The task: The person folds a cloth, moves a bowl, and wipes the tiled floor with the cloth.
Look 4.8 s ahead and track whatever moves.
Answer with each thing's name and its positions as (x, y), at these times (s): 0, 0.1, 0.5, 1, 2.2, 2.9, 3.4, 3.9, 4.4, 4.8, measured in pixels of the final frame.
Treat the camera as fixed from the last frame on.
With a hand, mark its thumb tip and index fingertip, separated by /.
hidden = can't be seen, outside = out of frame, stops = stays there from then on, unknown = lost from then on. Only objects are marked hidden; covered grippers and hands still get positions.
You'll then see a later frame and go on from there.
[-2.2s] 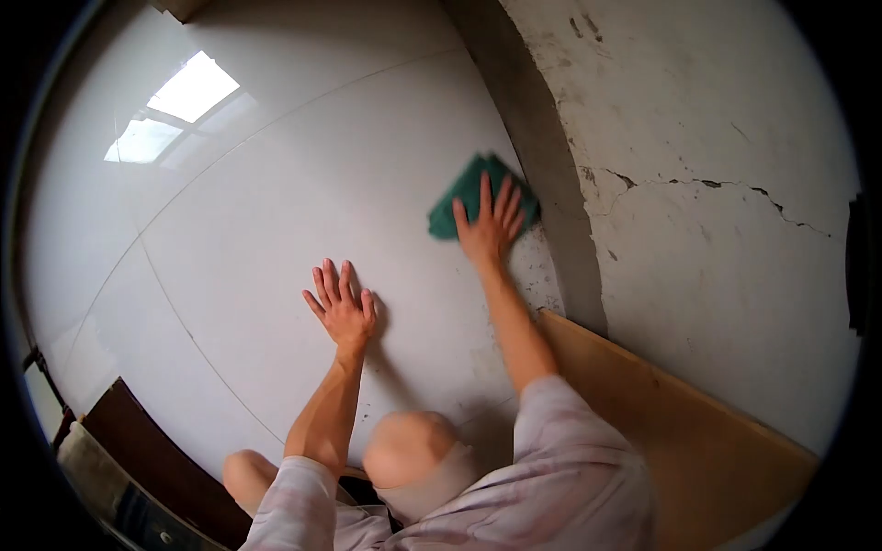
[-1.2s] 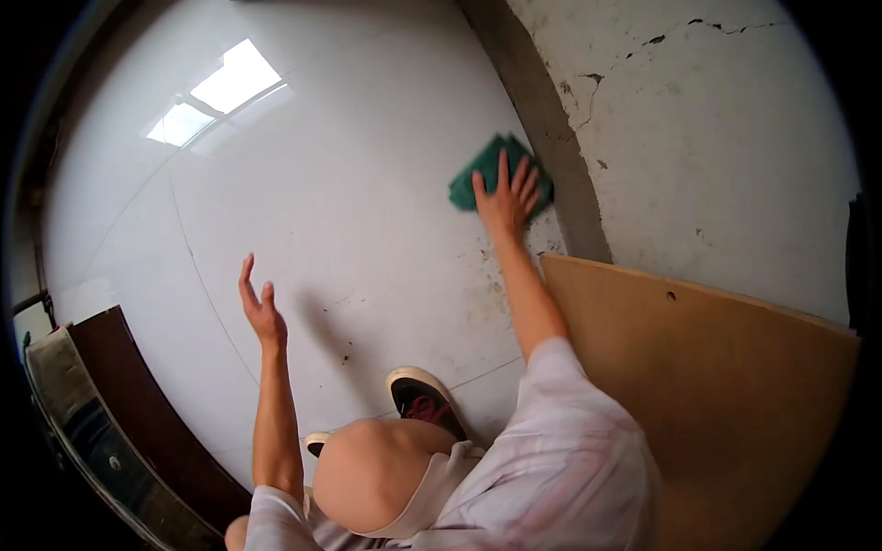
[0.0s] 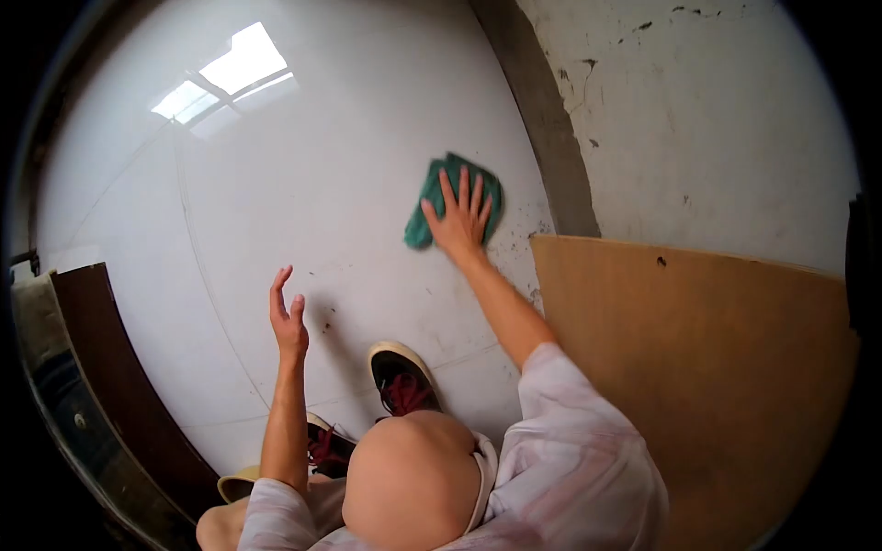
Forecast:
green cloth: (455, 201) (468, 175) (446, 189) (455, 177) (473, 180) (476, 188) (423, 226) (360, 265) (355, 248) (447, 146)
left hand: (300, 295)/(288, 270) (293, 298)/(282, 273) (300, 295)/(293, 270) (323, 301)/(315, 274) (305, 309)/(302, 285) (310, 295)/(314, 268) (303, 268)/(309, 245) (247, 286)/(246, 267) (234, 311)/(232, 292) (221, 341)/(219, 322)
right hand: (423, 206)/(445, 172) (442, 178)/(461, 147) (417, 195)/(433, 160) (426, 179)/(445, 147) (457, 178)/(478, 152) (445, 179)/(470, 153) (398, 235)/(404, 199) (341, 279)/(330, 247) (337, 271)/(322, 237) (421, 141)/(439, 112)

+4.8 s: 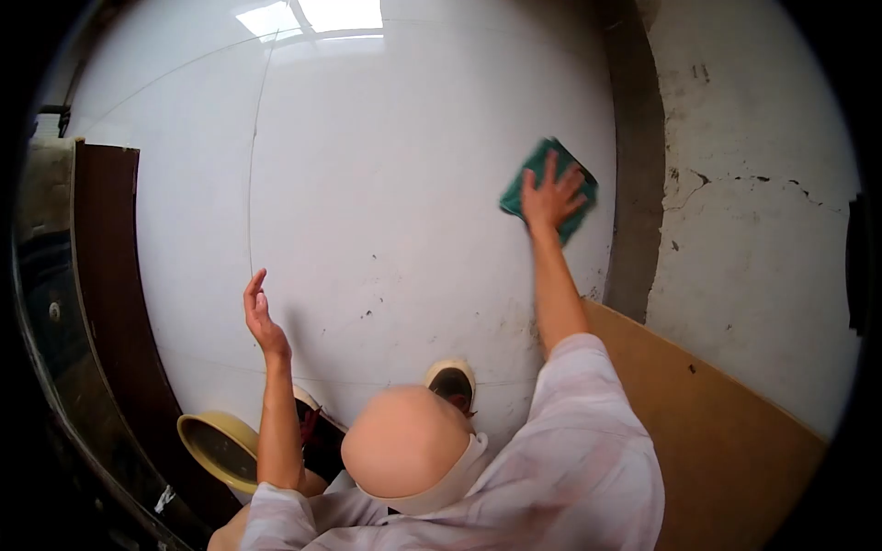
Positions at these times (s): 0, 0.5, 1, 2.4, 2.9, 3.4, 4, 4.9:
green cloth: (549, 189) (560, 188) (507, 200) (487, 77) (392, 222) (340, 244) (445, 248) (417, 270)
left hand: (257, 294)/(260, 271) (249, 299)/(250, 275) (311, 257)/(306, 234) (264, 265)/(247, 250) (263, 272)/(245, 260) (274, 331)/(257, 321) (263, 362)/(248, 355) (251, 370)/(240, 359)
right hand: (527, 174)/(554, 154) (541, 171)/(565, 151) (482, 210)/(494, 169) (460, 74)/(477, 46) (381, 249)/(363, 219) (324, 263)/(304, 233) (426, 248)/(428, 216) (407, 274)/(403, 240)

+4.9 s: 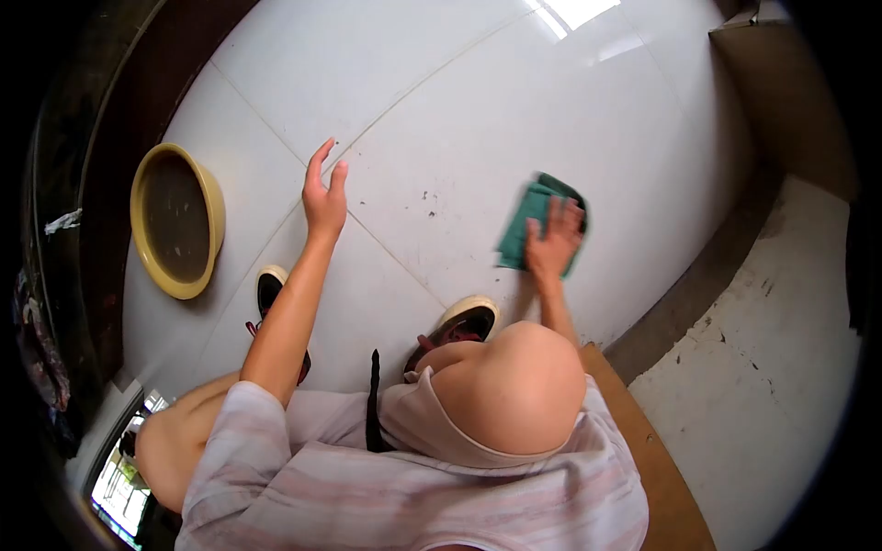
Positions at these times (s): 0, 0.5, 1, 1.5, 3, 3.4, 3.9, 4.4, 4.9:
green cloth: (543, 225) (522, 217) (479, 171) (486, 134) (417, 92) (329, 79) (333, 24) (325, 8) (515, 135)
left hand: (341, 161)/(331, 142) (409, 169)/(397, 142) (386, 207)/(369, 177) (329, 203)/(305, 177) (278, 152)/(251, 134) (269, 143)/(243, 130) (261, 130)/(238, 119) (254, 136)/(232, 125) (301, 166)/(277, 144)
right hand: (532, 220)/(557, 196) (499, 220)/(516, 188) (451, 172)/(463, 136) (465, 133)/(485, 99) (396, 106)/(404, 66) (309, 94)/(309, 57) (312, 32)/(318, 1) (305, 15)/outside (486, 135)/(500, 107)

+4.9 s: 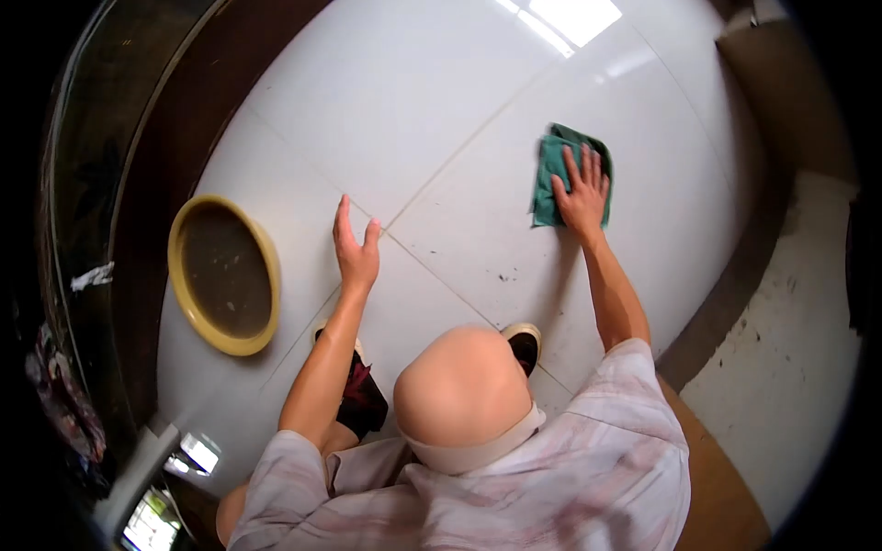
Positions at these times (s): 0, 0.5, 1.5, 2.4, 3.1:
green cloth: (572, 176) (562, 180) (583, 217) (630, 197) (638, 271)
left hand: (374, 220)/(343, 197) (470, 161)/(450, 129) (512, 207)/(500, 175) (522, 204)/(512, 170) (543, 247)/(541, 212)
right hand: (544, 178)/(556, 150) (541, 169)/(565, 144) (561, 200)/(589, 183) (617, 175)/(640, 162) (628, 281)/(647, 269)

